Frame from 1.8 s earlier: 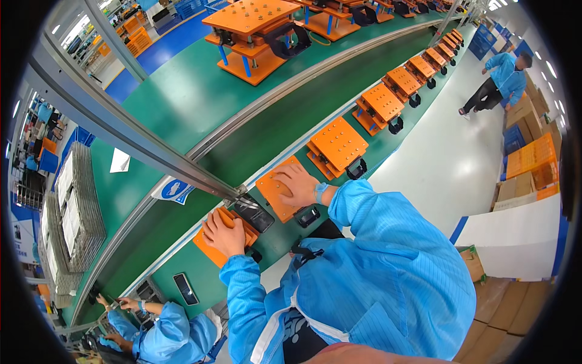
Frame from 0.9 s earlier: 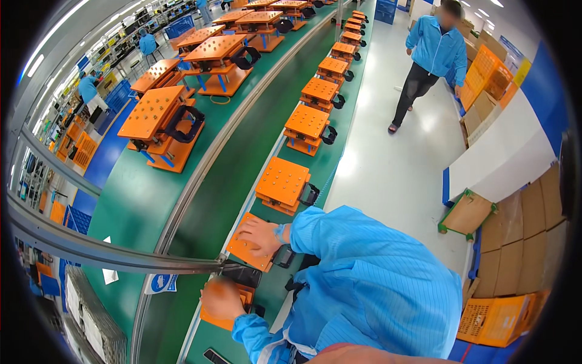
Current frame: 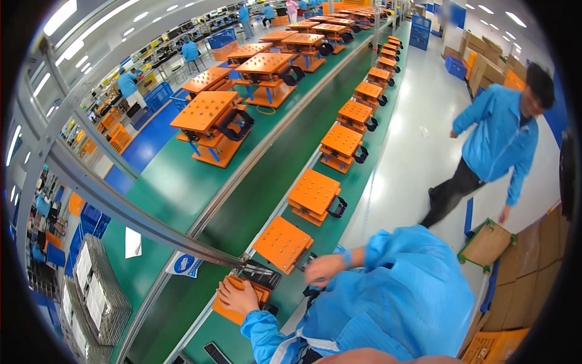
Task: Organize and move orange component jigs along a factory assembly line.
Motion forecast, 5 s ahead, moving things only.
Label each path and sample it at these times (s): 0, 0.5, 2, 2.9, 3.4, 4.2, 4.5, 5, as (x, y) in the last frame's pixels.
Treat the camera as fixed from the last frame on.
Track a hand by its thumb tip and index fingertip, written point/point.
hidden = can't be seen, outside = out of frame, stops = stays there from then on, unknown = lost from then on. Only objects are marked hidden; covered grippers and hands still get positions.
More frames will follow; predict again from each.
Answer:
left hand: (243, 282)/(225, 279) (243, 284)/(224, 282) (250, 270)/(232, 267) (245, 275)/(226, 273) stops
right hand: (314, 285)/(311, 282) (340, 273)/(343, 274) (354, 264)/(348, 263) (293, 234)/(284, 215) (282, 224)/(280, 204) stops

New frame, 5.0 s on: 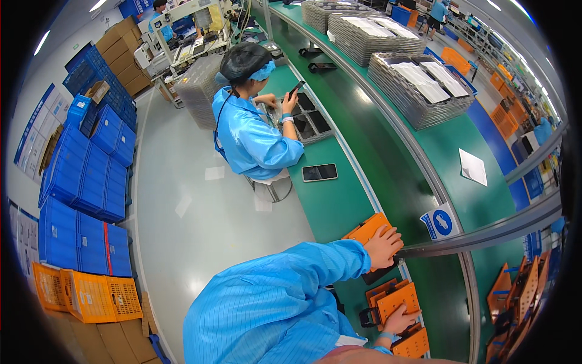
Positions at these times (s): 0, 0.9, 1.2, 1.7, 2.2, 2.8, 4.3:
left hand: (391, 258)/(402, 242) (391, 259)/(402, 243) (392, 259)/(402, 243) (391, 259)/(402, 242) (391, 259)/(402, 242) (391, 259)/(401, 243) outside/(354, 360)

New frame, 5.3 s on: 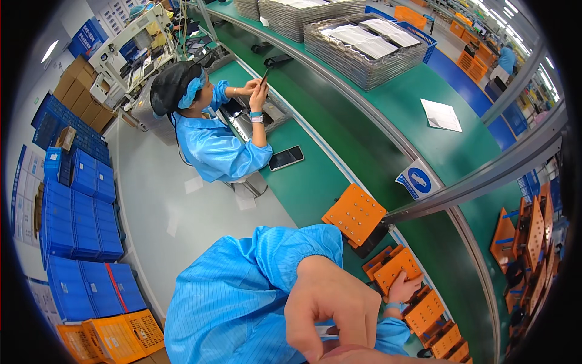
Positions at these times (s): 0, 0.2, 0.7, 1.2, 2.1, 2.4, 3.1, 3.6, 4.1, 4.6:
left hand: (298, 361)/(318, 348) (369, 316)/(375, 315) (364, 252)/(377, 229) (371, 234)/(383, 211) stops

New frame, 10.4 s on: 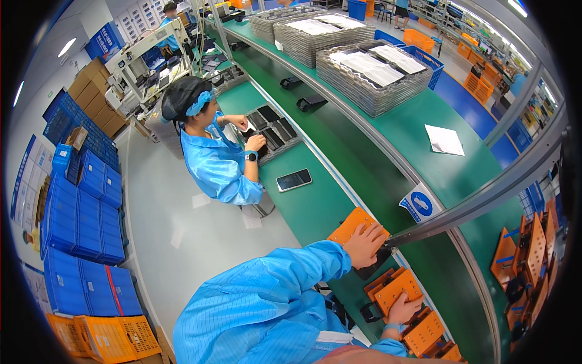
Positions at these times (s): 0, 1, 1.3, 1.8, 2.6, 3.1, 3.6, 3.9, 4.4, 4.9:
left hand: (374, 254)/(386, 234) (374, 255)/(385, 235) (374, 257)/(384, 235) (374, 254)/(385, 234) (367, 250)/(379, 230) (366, 250)/(382, 232) (375, 256)/(382, 233) (370, 252)/(380, 229) (370, 254)/(381, 232) (366, 253)/(370, 239)
right hand: (408, 294)/(426, 294) (408, 295)/(426, 295) (407, 294)/(426, 295) (409, 293)/(427, 293) (400, 289)/(418, 294) (309, 317)/(310, 312) (341, 349)/(342, 351) (402, 320)/(416, 312) (406, 322)/(420, 311) (400, 318)/(413, 310)

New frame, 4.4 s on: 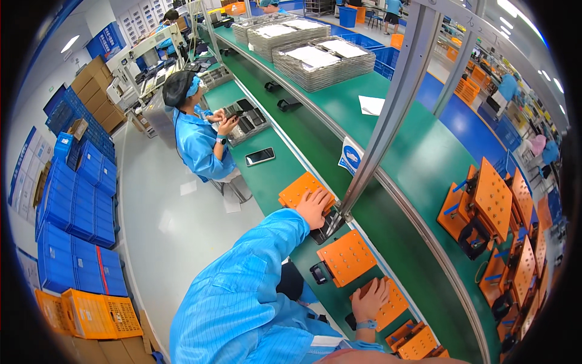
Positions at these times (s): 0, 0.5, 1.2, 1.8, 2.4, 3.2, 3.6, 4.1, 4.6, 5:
left hand: (321, 215)/(330, 194) (316, 212)/(319, 199) (330, 219)/(339, 204) (327, 216)/(334, 198) (321, 215)/(330, 193) stops
right hand: (361, 291)/(377, 280) (353, 284)/(366, 276) (321, 325)/(316, 323) (319, 342)/(318, 341) (363, 317)/(378, 309) (368, 296)/(389, 284) stops

